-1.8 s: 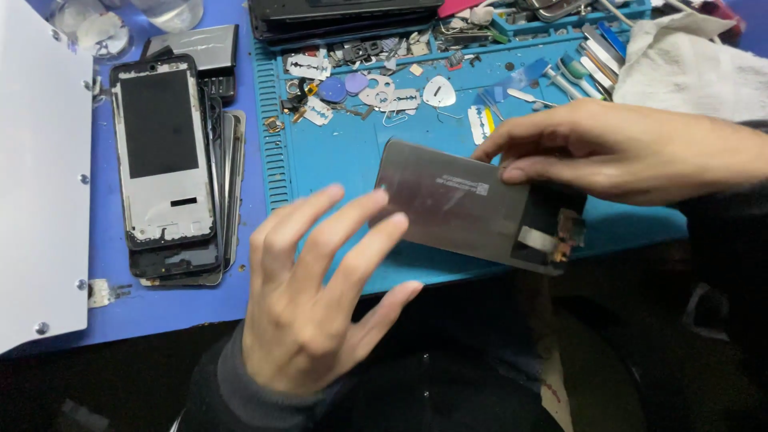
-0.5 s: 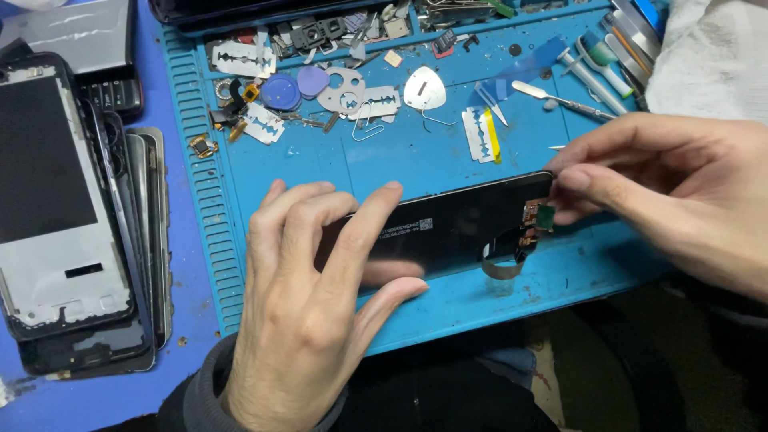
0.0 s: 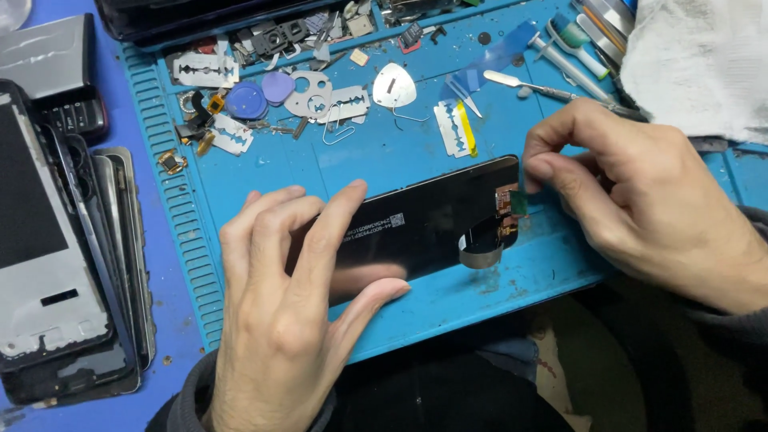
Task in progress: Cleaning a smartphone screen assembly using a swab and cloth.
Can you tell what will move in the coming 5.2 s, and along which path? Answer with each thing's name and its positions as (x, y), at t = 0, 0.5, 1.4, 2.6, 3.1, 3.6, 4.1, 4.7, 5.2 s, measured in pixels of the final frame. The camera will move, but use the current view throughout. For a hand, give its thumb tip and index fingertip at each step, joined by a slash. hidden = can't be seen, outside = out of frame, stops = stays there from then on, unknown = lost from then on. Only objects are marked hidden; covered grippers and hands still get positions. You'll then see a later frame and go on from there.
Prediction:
smartphone screen assembly: (401, 233) (401, 232) (398, 232) (356, 231) (358, 238) stops
left hand: (405, 286)/(363, 195) (406, 290)/(365, 196) (404, 286)/(370, 203) (429, 225)/(425, 151) (401, 232)/(389, 232) (400, 235)/(387, 252) (401, 233)/(391, 250) (397, 232)/(391, 243) (395, 234)/(393, 240)
right hand: (546, 170)/(541, 168) (625, 165)/(620, 160) (631, 162)/(655, 185) (516, 244)/(485, 194) (519, 245)/(488, 215) (505, 250)/(472, 201) (497, 251)/(467, 196) (506, 245)/(464, 197) (512, 271)/(467, 204)

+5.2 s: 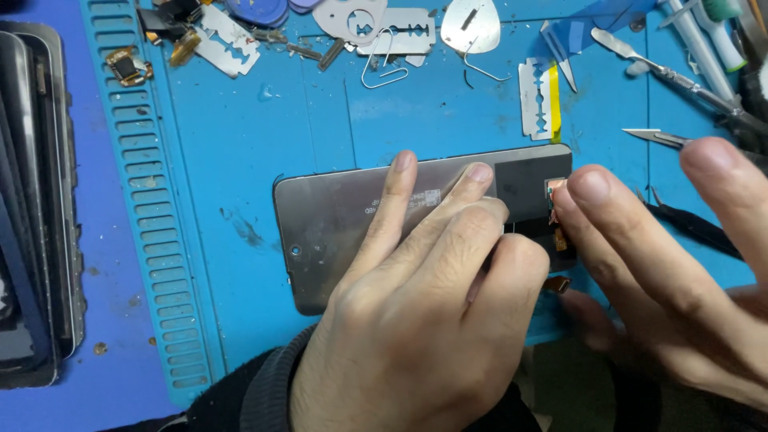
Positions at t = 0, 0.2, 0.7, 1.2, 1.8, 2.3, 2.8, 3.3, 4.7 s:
left hand: (519, 263)/(515, 271) (526, 263)/(517, 269) (523, 252)/(522, 256) (518, 259)/(509, 274) (520, 269)/(511, 284) (523, 271)/(517, 273) (527, 280)/(529, 267) (522, 283)/(537, 254) (520, 281)/(530, 260)
right hand: (596, 300)/(567, 208) (590, 309)/(568, 205) (556, 296)/(525, 211) (605, 293)/(565, 216) (646, 311)/(615, 226) (609, 304)/(559, 233) (594, 297)/(565, 220) (594, 301)/(549, 218) (571, 312)/(556, 229)

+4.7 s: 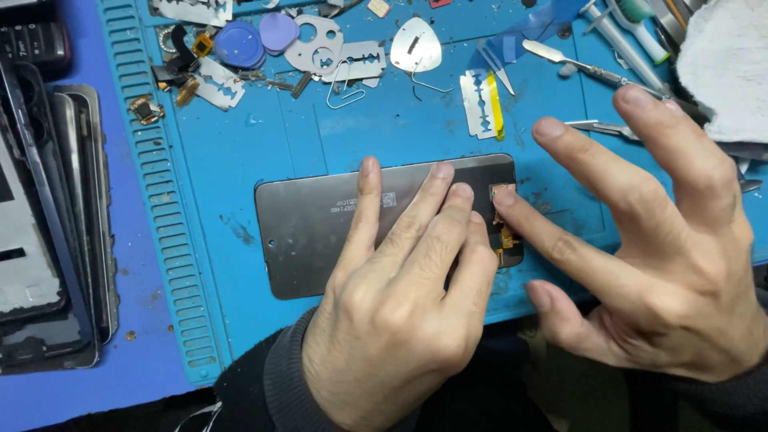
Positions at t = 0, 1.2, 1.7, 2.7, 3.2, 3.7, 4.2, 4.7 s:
white cleaning cloth: (725, 72) (725, 72) (725, 72) (725, 72) (725, 72) (725, 72) (725, 72) outside
left hand: (473, 254)/(477, 233) (460, 279)/(467, 222) (449, 302)/(420, 230) (439, 291)/(424, 250) (429, 289)/(385, 161) (422, 273)/(373, 146) (432, 258)/(389, 122) (421, 249)/(357, 82)
right hand: (529, 283)/(506, 209) (660, 232)/(684, 156) (538, 271)/(495, 210) (739, 156)/(734, 140) (660, 199)/(689, 130) (532, 182)/(520, 113) (461, 184)/(437, 111) outside

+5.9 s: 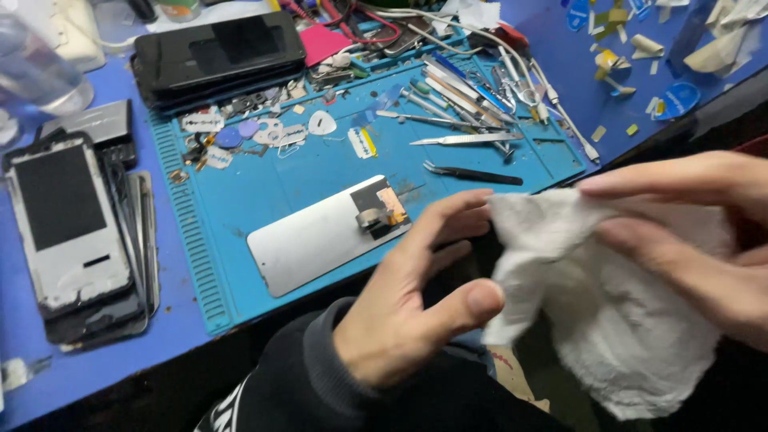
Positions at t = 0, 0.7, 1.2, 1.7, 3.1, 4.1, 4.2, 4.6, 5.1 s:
smartphone screen assembly: (329, 235) (329, 235) (329, 235) (329, 235) (336, 266) (250, 222) (244, 220) (220, 215) (219, 219)
white cleaning cloth: (612, 294) (494, 301) (483, 298) (543, 323) (508, 182) (507, 298) (513, 317) (517, 331) (500, 326)
left hand: (494, 297)/(494, 202) (439, 256)/(454, 258) (417, 243)/(426, 247) (472, 302)/(475, 297) (346, 297)/(326, 258) (282, 223)/(290, 214) (280, 220)/(285, 215) (280, 215)/(280, 213) (284, 219)/(288, 216)
right hand: (616, 242)/(599, 193) (465, 256)/(445, 227) (495, 259)/(495, 219) (502, 304)/(476, 275) (414, 250)/(382, 234) (419, 241)/(410, 230) (419, 262)/(407, 253) (423, 282)/(409, 274) (402, 285)/(397, 275)

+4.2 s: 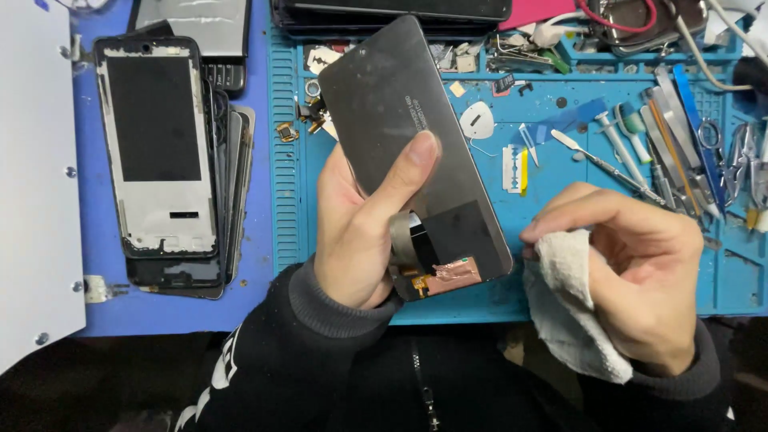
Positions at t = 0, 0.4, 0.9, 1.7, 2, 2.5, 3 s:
smartphone screen assembly: (415, 162) (399, 154) (389, 156) (386, 157) (376, 149) (374, 159) (375, 161)
white cleaning cloth: (571, 306) (557, 315) (539, 306) (543, 311) (543, 313) (539, 299) (540, 300)
left hand: (423, 151)/(420, 137) (436, 151)/(425, 138) (436, 157)/(429, 144) (435, 158)/(430, 150) (428, 157)/(415, 148) (430, 166)/(420, 161) (436, 172)/(423, 168)
right hand: (547, 250)/(540, 235) (537, 269)/(524, 254) (508, 261)/(507, 249) (515, 263)/(515, 254) (509, 266)/(513, 259) (511, 249)/(511, 238) (510, 250)/(509, 240)

